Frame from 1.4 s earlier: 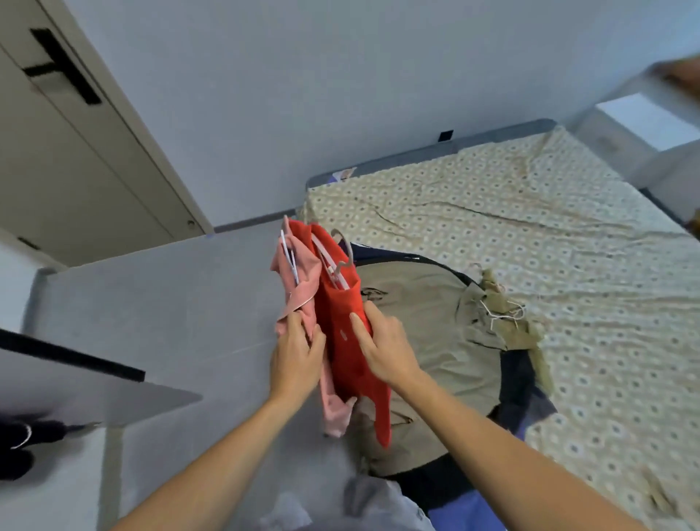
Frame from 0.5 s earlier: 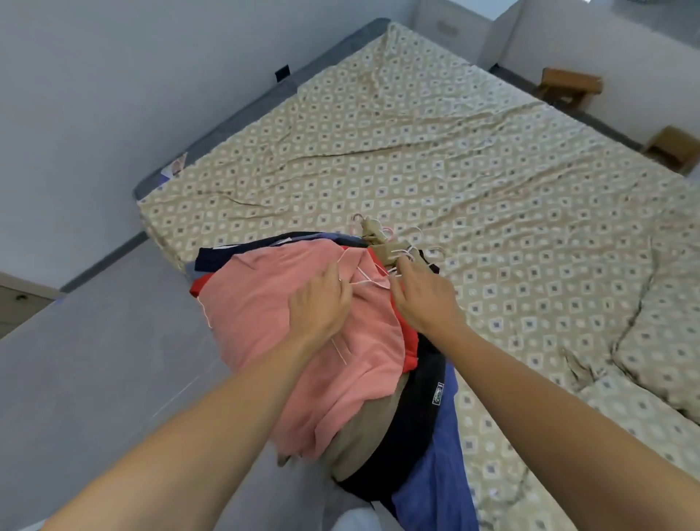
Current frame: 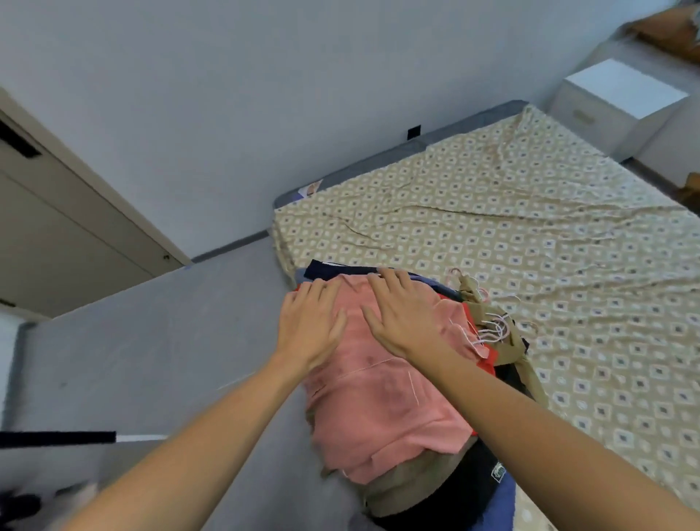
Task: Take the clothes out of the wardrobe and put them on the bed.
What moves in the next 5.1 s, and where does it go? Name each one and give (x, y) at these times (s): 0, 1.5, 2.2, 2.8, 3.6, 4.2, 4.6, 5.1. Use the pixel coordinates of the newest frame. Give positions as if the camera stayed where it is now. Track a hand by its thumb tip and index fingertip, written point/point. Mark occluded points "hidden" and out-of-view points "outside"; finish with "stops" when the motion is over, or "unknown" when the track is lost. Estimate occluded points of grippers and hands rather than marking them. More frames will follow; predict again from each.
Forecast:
right hand: (365, 305)/(372, 282) outside unknown

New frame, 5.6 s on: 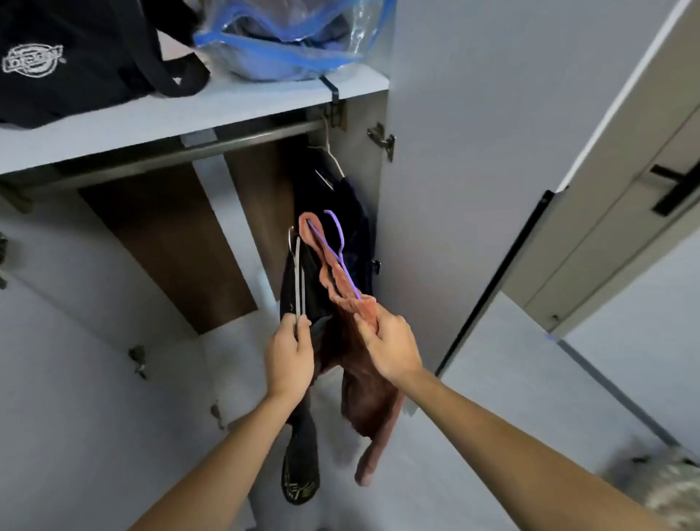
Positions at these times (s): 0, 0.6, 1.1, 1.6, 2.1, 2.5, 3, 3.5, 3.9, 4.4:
black shorts with yellow print on hanger: (304, 367) (419, 438) outside outside outside outside stops
rust velvet garment on purple hanger: (359, 356) (494, 496) outside outside outside outside stops
left hand: (303, 318)/(306, 336) (451, 420)/(435, 438) outside outside outside outside outside (406, 392)/(393, 362) (320, 293)/(312, 278) (313, 206)/(307, 201)
right hand: (359, 312)/(356, 301) (504, 467)/(491, 432) outside outside unknown

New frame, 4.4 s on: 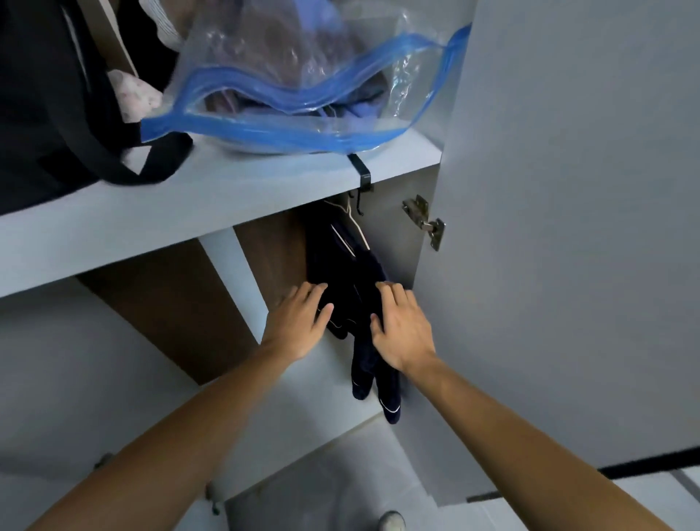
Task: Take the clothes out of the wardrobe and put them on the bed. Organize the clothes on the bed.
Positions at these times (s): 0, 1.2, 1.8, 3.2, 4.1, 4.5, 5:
navy velvet top on hanger: (352, 290) (363, 317) (368, 326) outside hidden hidden hidden
left hand: (328, 304)/(321, 288) (371, 238)/(350, 205) (383, 259)/(362, 219) unknown
right hand: (375, 316)/(381, 286) (405, 297)/(394, 289) (421, 326)/(412, 321) unknown

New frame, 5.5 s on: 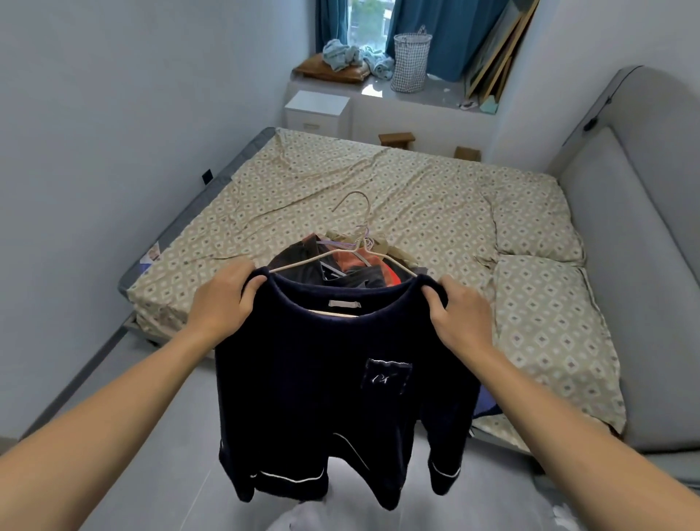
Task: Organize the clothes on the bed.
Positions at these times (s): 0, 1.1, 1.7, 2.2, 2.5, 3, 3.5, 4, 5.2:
navy velvet top on hanger: (339, 383) (333, 281) (349, 284) (333, 305) (326, 295) (312, 281) (265, 234) (193, 197) (57, 187)
left hand: (261, 275)/(254, 284) (308, 227)/(307, 229) (327, 240)/(325, 235) (304, 257)/(300, 257) (308, 244)/(304, 246) (280, 227)/(277, 231) (216, 165)/(212, 169) (134, 123)/(133, 127) outside
right hand: (428, 286)/(441, 301) (375, 236)/(376, 238) (387, 249)/(388, 246) (380, 264)/(388, 259) (378, 254)/(381, 255) (360, 239)/(365, 241) (315, 176)/(325, 183) (235, 130)/(244, 137) (106, 134)/(116, 138)

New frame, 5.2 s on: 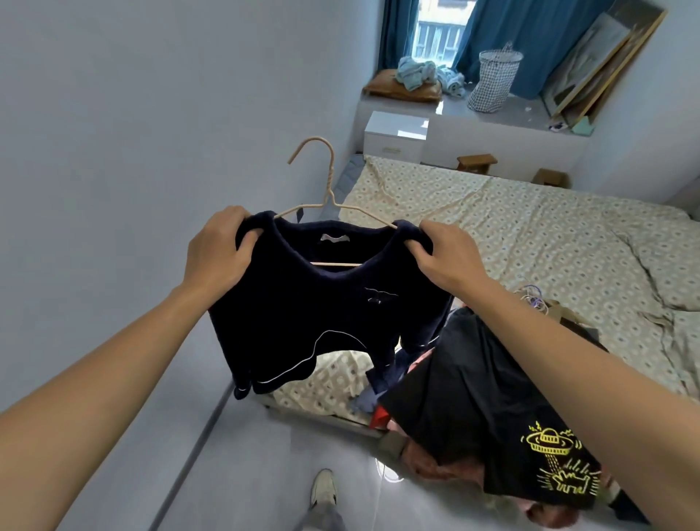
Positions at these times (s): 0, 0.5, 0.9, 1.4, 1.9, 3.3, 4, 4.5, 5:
black shorts with yellow print on hanger: (498, 405) (498, 405) (498, 405) (498, 405) (498, 405) (498, 405) (498, 405) (511, 386) (508, 388)
navy velvet top on hanger: (323, 301) (291, 386) (293, 384) (329, 337) (336, 343) (323, 331) stops
left hand: (256, 228)/(251, 229) (212, 286)/(206, 291) (226, 295)/(221, 298) (293, 259)/(289, 261) (319, 252)/(315, 250) (460, 306)/(455, 288) (512, 306)/(504, 291) (493, 317)/(485, 304) (486, 313)/(476, 307)
right hand: (410, 240)/(429, 247) (378, 304)/(399, 314) (354, 318)/(365, 320) (377, 271)/(383, 274) (383, 266)/(386, 266) (510, 336)/(525, 321) (586, 342)/(599, 329) (577, 353)/(585, 343) (576, 352)/(582, 349)

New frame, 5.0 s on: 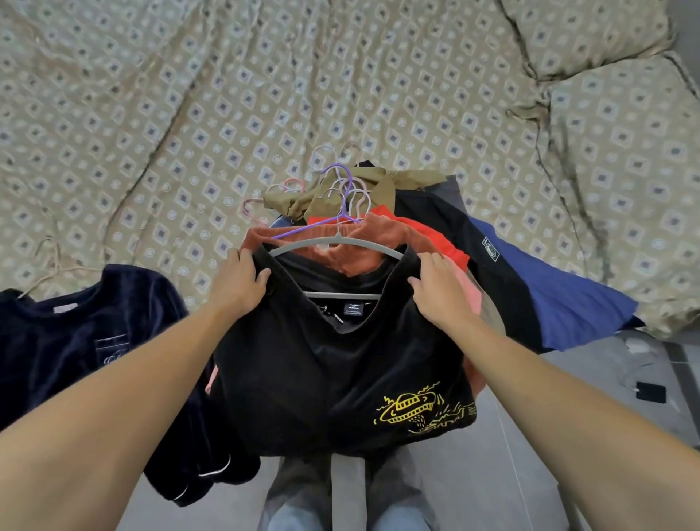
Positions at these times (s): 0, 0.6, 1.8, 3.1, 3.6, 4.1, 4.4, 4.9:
black shorts with yellow print on hanger: (341, 361) (350, 354) outside outside outside outside outside outside
left hand: (268, 269)/(253, 261) (259, 213)/(251, 217) unknown
right hand: (411, 276)/(421, 261) (493, 253)/(508, 263) unknown

